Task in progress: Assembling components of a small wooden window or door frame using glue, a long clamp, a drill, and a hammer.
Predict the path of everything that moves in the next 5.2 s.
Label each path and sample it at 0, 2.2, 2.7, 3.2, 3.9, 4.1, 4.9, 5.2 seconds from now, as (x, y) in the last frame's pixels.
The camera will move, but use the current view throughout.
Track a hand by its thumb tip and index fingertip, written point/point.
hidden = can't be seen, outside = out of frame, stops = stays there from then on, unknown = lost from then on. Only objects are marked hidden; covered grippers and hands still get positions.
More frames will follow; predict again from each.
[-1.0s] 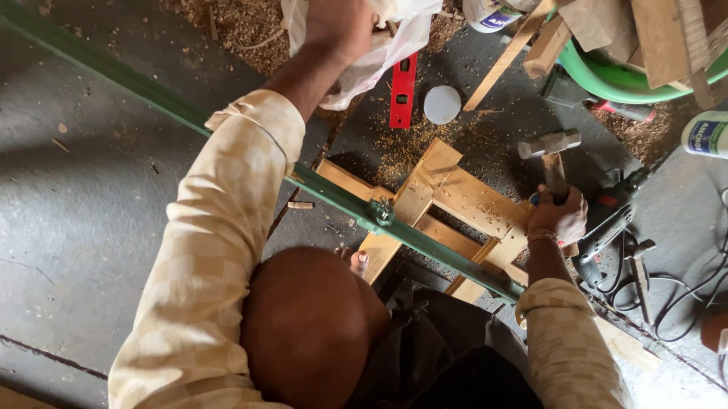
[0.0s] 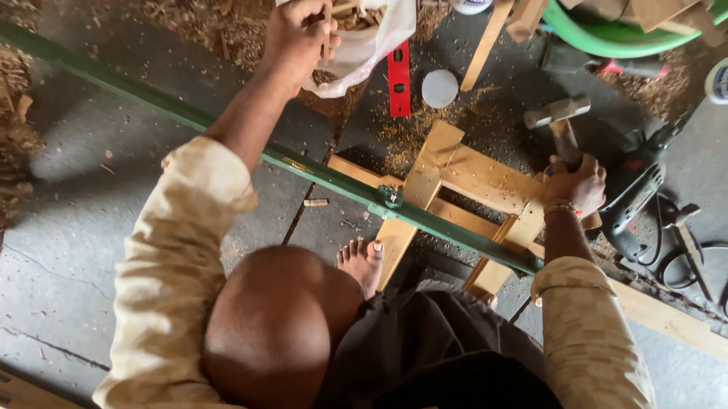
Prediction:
heavy club hammer: (563, 130) (567, 128) (567, 130) (568, 128) (583, 135) (614, 171) (652, 250) (630, 246)
white plastic bag of pegs: (355, 40) (358, 36) (360, 29) (362, 21) (362, 64) stops
small wooden peg: hidden hidden hidden hidden (345, 67) (401, 109) (551, 220) (554, 221)
left hand: (328, 12)/(333, 6) outside unknown
right hand: (551, 158)/(579, 160) (554, 155)/(583, 155) (556, 156)/(584, 157) (554, 154)/(582, 156) (572, 160)/(602, 155) (625, 198)/(656, 198) (634, 288)/(639, 289) (624, 283)/(622, 286)

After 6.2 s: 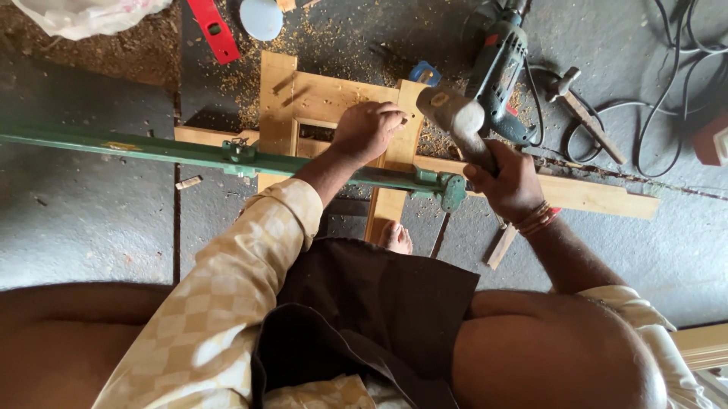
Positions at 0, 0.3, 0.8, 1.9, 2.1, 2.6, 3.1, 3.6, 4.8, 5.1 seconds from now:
heavy club hammer: (464, 132) (442, 136) (450, 127) (465, 119) (514, 185) (487, 175) (464, 154) (439, 137) (476, 131) (474, 132)
left hand: (402, 123)/(403, 119) (400, 123)/(401, 120) (401, 126)/(402, 122) (364, 185)/(350, 160) (364, 186)/(349, 163) (366, 185)/(351, 160) (365, 187)/(351, 162) (366, 186)/(350, 161) (446, 63)/(413, 109) (442, 70)/(425, 91)
right hand: (467, 165)/(474, 156) (459, 161)/(466, 156) (466, 153)/(468, 156) (467, 137)/(470, 122) (470, 153)/(470, 137) (459, 141)/(465, 141) (456, 149)/(464, 144) (459, 145)/(465, 135) (496, 164)/(503, 156) (497, 164)/(504, 157)

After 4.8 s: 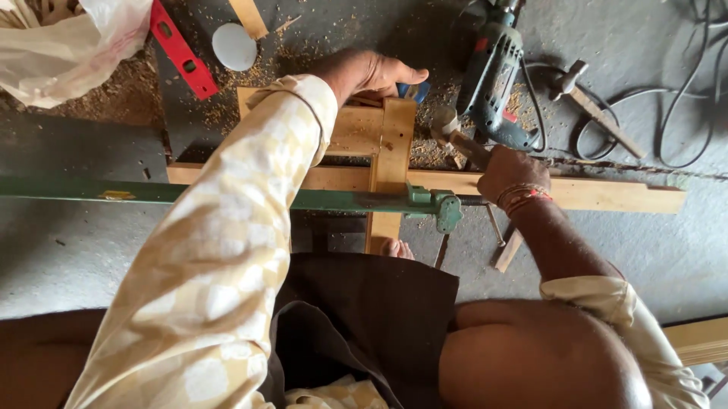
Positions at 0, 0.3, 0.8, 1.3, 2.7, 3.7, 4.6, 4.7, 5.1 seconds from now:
heavy club hammer: (464, 141) (462, 142) (459, 147) (442, 141) (484, 150) (480, 145) (460, 140) (470, 137) (477, 141)
left hand: (425, 73)/(397, 120) (423, 78)/(411, 97) (417, 87)/(405, 85) (418, 74)/(417, 95) (388, 65)/(395, 59) (421, 118)/(439, 116) (429, 140)/(440, 117) (421, 141)/(438, 110) (420, 142)/(438, 107)
right hand: (487, 176)/(495, 165) (488, 176)/(496, 166) (474, 187)/(482, 171) (465, 166)/(468, 155) (497, 188)/(507, 172) (492, 184)/(501, 169) (486, 178)/(488, 169) (489, 177)/(492, 163) (489, 176)/(490, 160)

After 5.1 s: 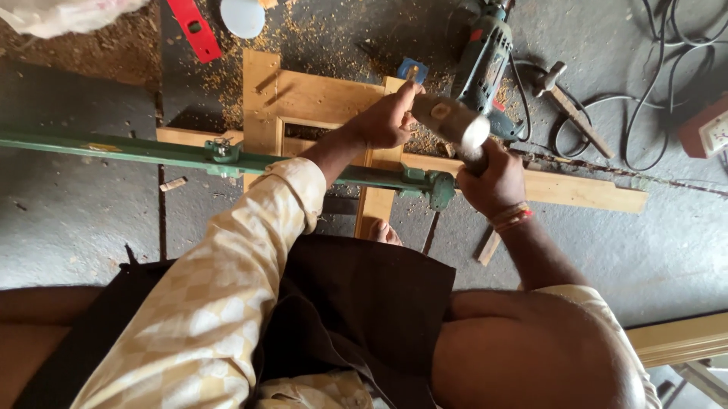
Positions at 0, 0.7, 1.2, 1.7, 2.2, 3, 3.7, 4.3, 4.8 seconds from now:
heavy club hammer: (458, 130) (432, 139) (459, 136) (488, 143) (517, 140) (454, 143) (462, 147) stops
long green bar clamp: (188, 156) (188, 156) (188, 156) (188, 156) (188, 156) (188, 156) (171, 163) (181, 159) (174, 150)
small wooden peg: (411, 75) (393, 103) (381, 122) stops
left hand: (404, 128)/(422, 96) (402, 59)/(404, 73) (409, 76)/(402, 90) (400, 69)/(396, 88) (399, 65)/(399, 83) (403, 71)/(392, 89) (329, 189)/(338, 158) (301, 191)/(289, 169) (302, 198)/(290, 173)
right hand: (470, 162)/(472, 147) (455, 165)/(459, 158) (462, 163)/(470, 145) (461, 161)/(465, 151) (485, 152)/(485, 145) (477, 169)/(481, 161) (463, 194)/(467, 206) (452, 219)/(458, 212) (472, 187)/(470, 187)

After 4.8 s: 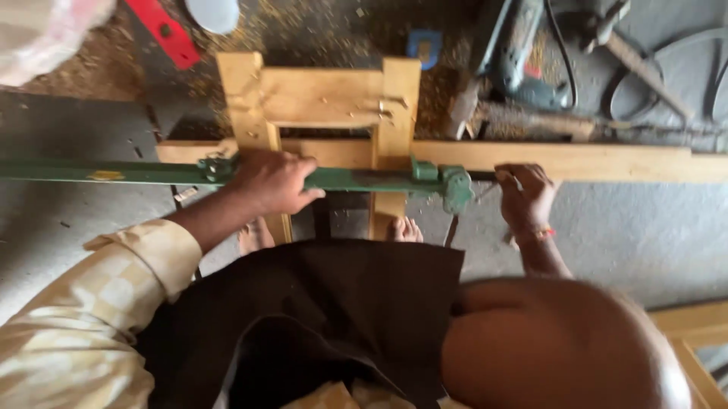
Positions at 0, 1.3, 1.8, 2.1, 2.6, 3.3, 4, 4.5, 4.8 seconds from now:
long green bar clamp: (182, 173) (155, 198) (60, 121) (36, 73) (41, 12) (41, 12) hidden hidden hidden
wooden window frame: (322, 127) (322, 127) (322, 127) (322, 127) (322, 127) (321, 182) (304, 195) (309, 192) (317, 211)
left hand: (319, 196)/(306, 170) (148, 199)/(150, 177) (38, 149)/(28, 126) (20, 126)/outside (247, 237)/(249, 230) (303, 224)/(295, 229) (285, 198)/(278, 201) unknown
right hand: (508, 168)/(505, 168) (436, 210)/(454, 192) (417, 75)/(435, 19) (366, 6)/outside (332, 163)/(340, 153) (350, 209)/(350, 199) (338, 186)/(339, 175) (370, 120)/(382, 97) (426, 137)/(420, 123)

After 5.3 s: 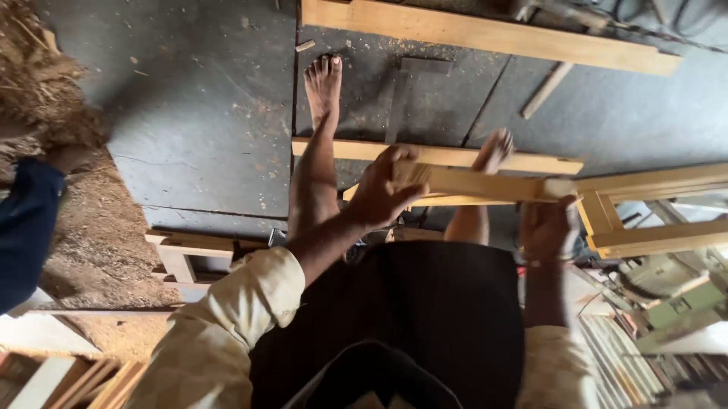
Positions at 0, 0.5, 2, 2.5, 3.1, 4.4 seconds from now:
wooden window frame: (472, 187) (502, 322) (448, 330) stops
left hand: (426, 184)/(413, 152) outside/(490, 390) (418, 404)/(415, 365) stops
right hand: (583, 198)/(550, 191) (594, 370)/(577, 334) (506, 399)/(517, 382) stops

